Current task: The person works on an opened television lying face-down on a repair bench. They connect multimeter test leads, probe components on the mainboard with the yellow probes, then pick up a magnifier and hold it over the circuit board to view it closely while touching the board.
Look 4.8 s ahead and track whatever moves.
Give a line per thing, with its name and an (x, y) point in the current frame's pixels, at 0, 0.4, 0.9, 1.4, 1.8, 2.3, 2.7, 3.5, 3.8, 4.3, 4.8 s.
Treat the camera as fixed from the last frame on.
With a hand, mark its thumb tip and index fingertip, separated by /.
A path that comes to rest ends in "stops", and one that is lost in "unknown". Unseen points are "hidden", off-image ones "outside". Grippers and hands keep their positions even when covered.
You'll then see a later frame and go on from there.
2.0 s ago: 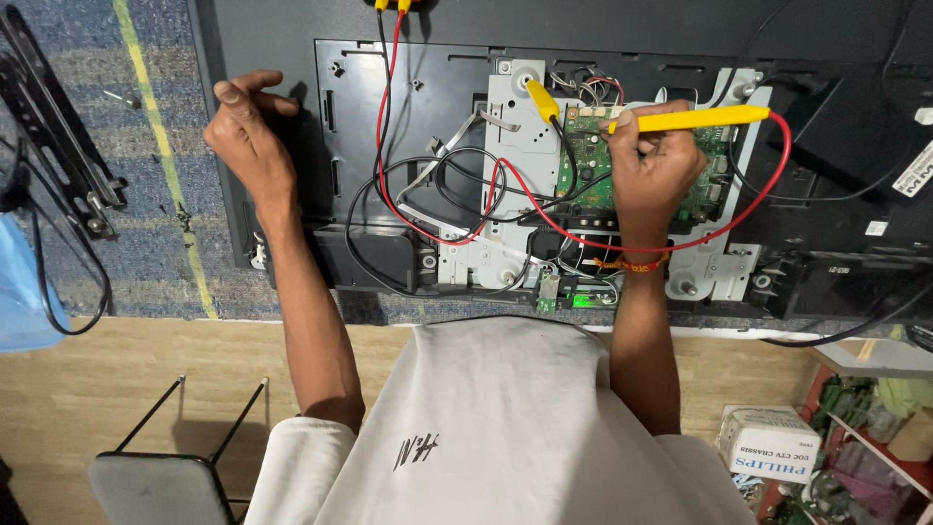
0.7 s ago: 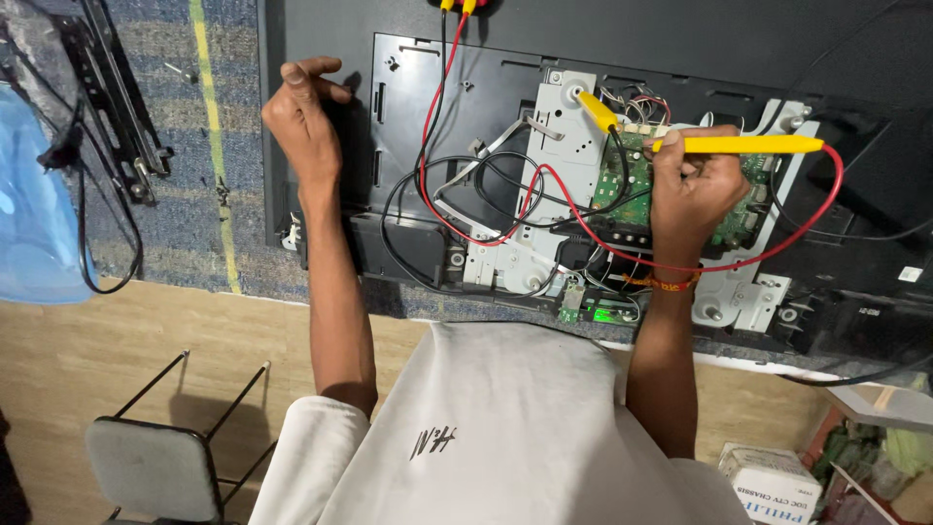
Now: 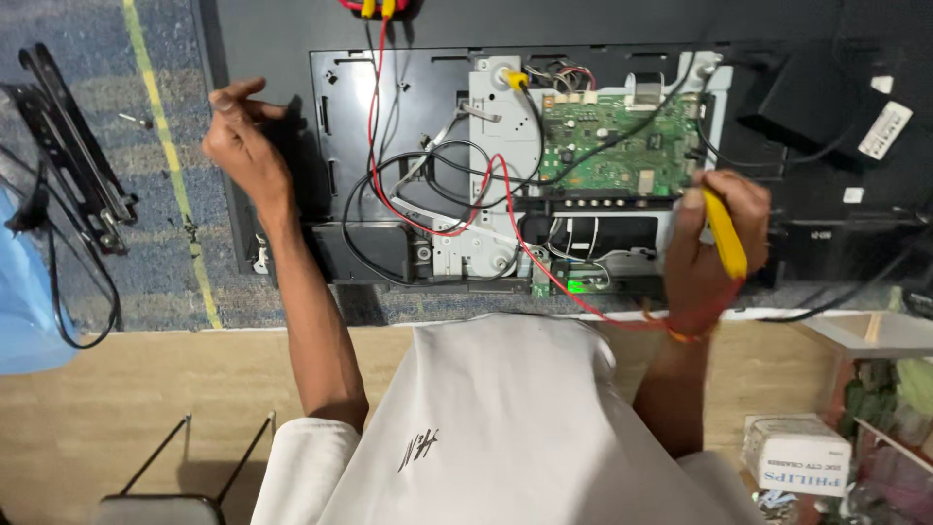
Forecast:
yellow test probe with red lead: (723, 233) (684, 191) (726, 108) hidden hidden hidden hidden hidden hidden hidden hidden
wooden tool drawer with grey front: hidden hidden hidden hidden outside outside outside outside outside outside (47, 334)
left hand: (218, 98)/(260, 83) (285, 141)/(281, 114) (434, 176)/(426, 168) (344, 167)/(339, 148) (230, 256)/(230, 243) (169, 315)/(179, 307) outside outside outside (31, 330)/(51, 327) (79, 384)/(83, 380)
right hand: (697, 193)/(714, 185) (654, 213)/(686, 202) (713, 172)/(733, 152) unknown

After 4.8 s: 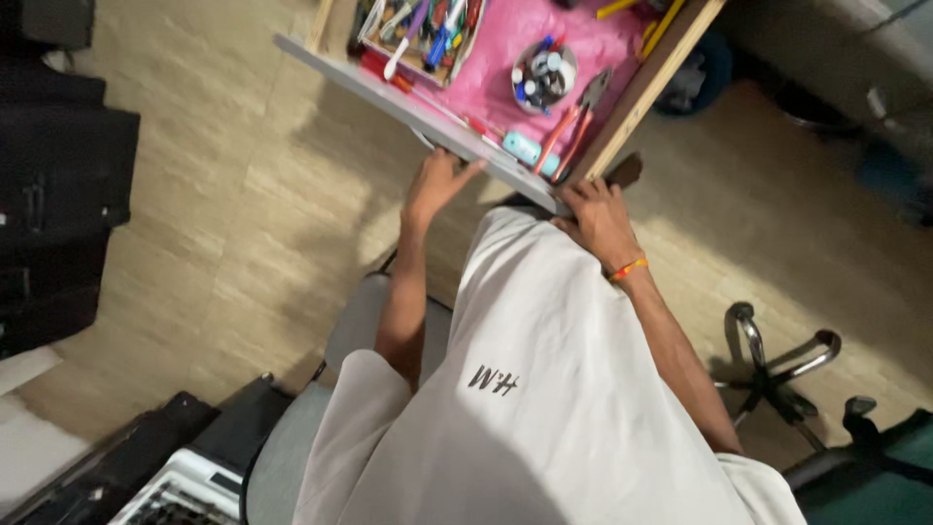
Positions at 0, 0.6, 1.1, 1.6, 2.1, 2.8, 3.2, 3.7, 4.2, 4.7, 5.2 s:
wooden tool drawer with grey front: (488, 80) (464, 90) (496, 67) (496, 67) (496, 67) (481, 32) outside outside outside hidden hidden
white magnifier with small black-rimmed lens: hidden hidden hidden hidden hidden (347, 18) (494, 56) outside outside outside outside
left hand: (483, 159)/(465, 154) (369, 25)/(371, 17) (406, 18)/outside outside outside (363, 7)/(343, 14) (454, 52)/(466, 49) (920, 249)/(932, 232) outside outside outside
right hand: (553, 222)/(555, 191) (529, 228)/(539, 202) (554, 228)/(560, 198) (542, 239)/(558, 216) (544, 239)/(545, 214) (532, 217)/(534, 193) (619, 162)/(632, 150) (720, 297)/(725, 291) outside outside outside

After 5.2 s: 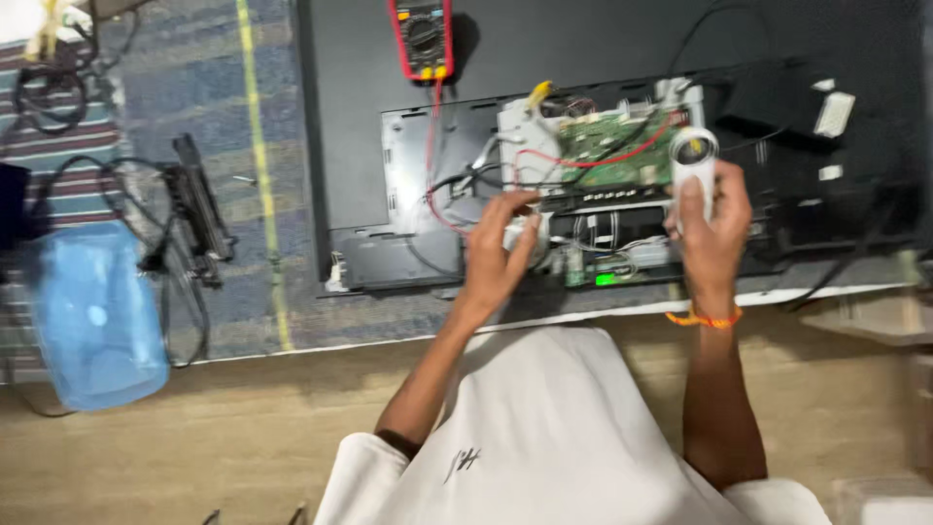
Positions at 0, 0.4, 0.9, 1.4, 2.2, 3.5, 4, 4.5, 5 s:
yellow test probe with black lead: (538, 96) (527, 77) (450, 172) (441, 171) (443, 182) stops
white magnifier with small black-rimmed lens: (694, 175) (667, 123) (678, 136) (596, 126) (540, 136) (550, 176) (526, 166) (522, 174) (550, 167)
left hand: (533, 219)/(528, 195) (534, 78)/(522, 56) (446, 204)/(465, 168) (489, 184)/(495, 157) (543, 143)/(542, 134) (553, 180)/(553, 161) (526, 167)/(526, 154) (524, 174)/(522, 163) (548, 169)/(546, 151)
right hand: (688, 181)/(689, 172) (667, 131)/(661, 115) (678, 138)/(673, 125) (593, 127)/(602, 128) (586, 175)/(580, 153) (579, 185)/(581, 150) (582, 195)/(579, 184) (574, 196)/(572, 188) (583, 185)/(589, 146)

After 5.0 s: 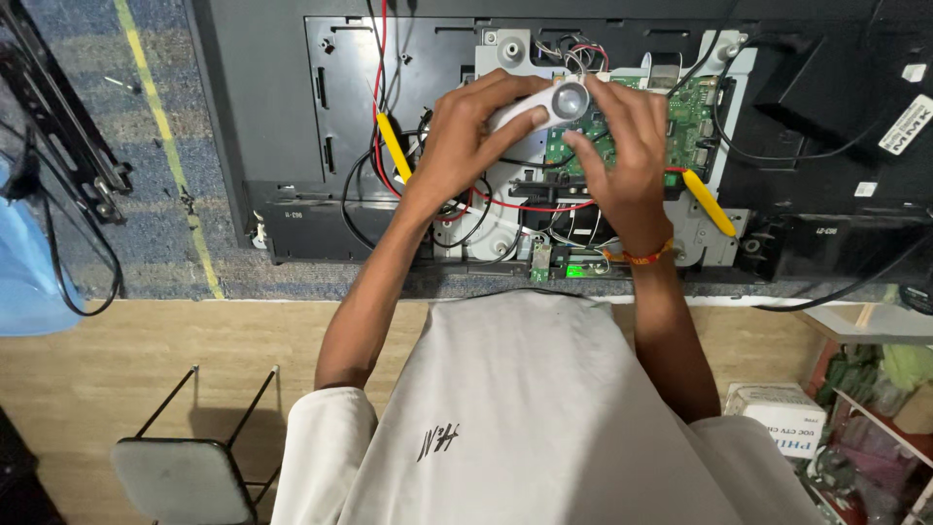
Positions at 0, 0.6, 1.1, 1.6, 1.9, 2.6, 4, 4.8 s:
white magnifier with small black-rimmed lens: (541, 109) (548, 135) (546, 141) (550, 142) (551, 142) (547, 133) (345, 200) (277, 149)
left hand: (537, 117)/(539, 88) (541, 163)/(532, 131) (539, 169)/(534, 139) (539, 170)/(538, 137) (539, 169)/(537, 138) (537, 160)/(538, 127) (364, 263)/(346, 230) (25, 271)/(35, 264)
right hand: (577, 134)/(595, 88) (577, 154)/(586, 114) (576, 157)/(588, 126) (580, 160)/(592, 126) (580, 159)/(592, 127) (577, 151)/(587, 116) (366, 229)/(354, 189) (276, 147)/(260, 132)

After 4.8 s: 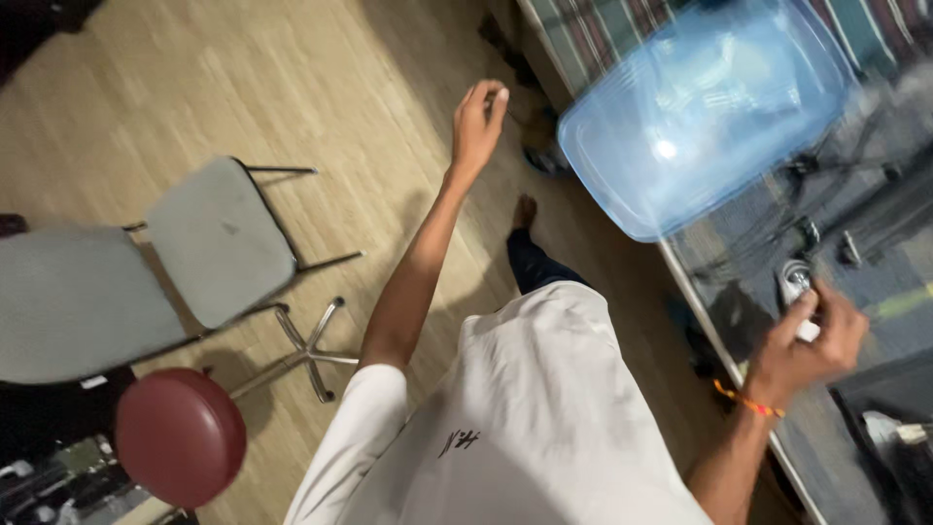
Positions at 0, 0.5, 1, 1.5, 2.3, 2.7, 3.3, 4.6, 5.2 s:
white magnifier with large round lens: hidden hidden hidden hidden hidden hidden (497, 81) (590, 235) (699, 446)
left hand: (512, 81)/(509, 78) outside outside (412, 61)/(416, 54) (424, 90)/(425, 77) (470, 79)/(472, 42) (487, 64)/(508, 65) (575, 237)/(583, 248) (684, 446)/(704, 446)
right hand: (803, 299)/(813, 281) (563, 174)/(564, 165) (455, 32)/(466, 25) (408, 66)/(426, 54) (490, 45)/(509, 63) (528, 9)/(541, 8) (501, 75)/(510, 61) (533, 291)/(544, 284) (689, 469)/(713, 475)

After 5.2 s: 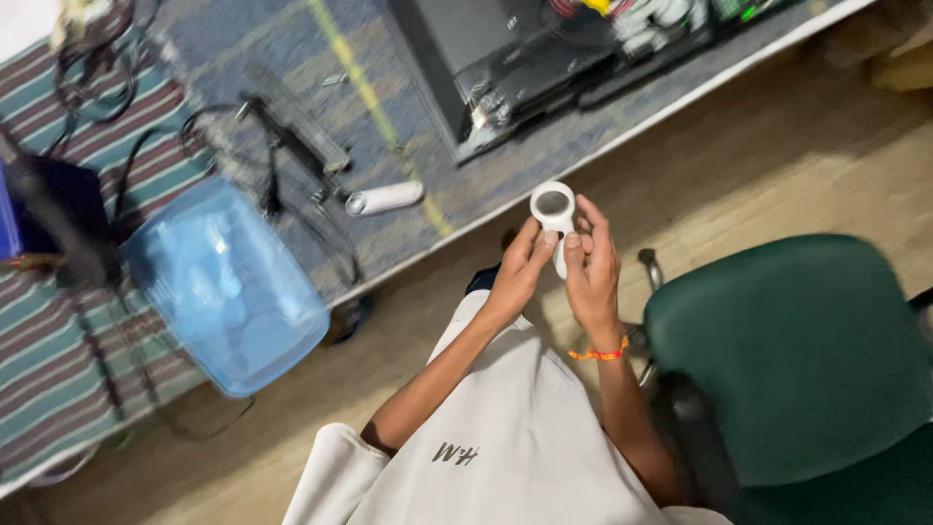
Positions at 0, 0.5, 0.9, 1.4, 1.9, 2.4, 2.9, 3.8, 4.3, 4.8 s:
white magnifier with large round lens: (555, 223) (736, 73) outside outside outside outside outside outside outside outside
left hand: (555, 237)/(561, 214) (626, 105)/(632, 100) outside outside outside outside outside outside outside outside
right hand: (573, 235)/(581, 211) (739, 78)/(730, 83) outside outside outside (680, 8)/outside (691, 6)/outside outside outside outside

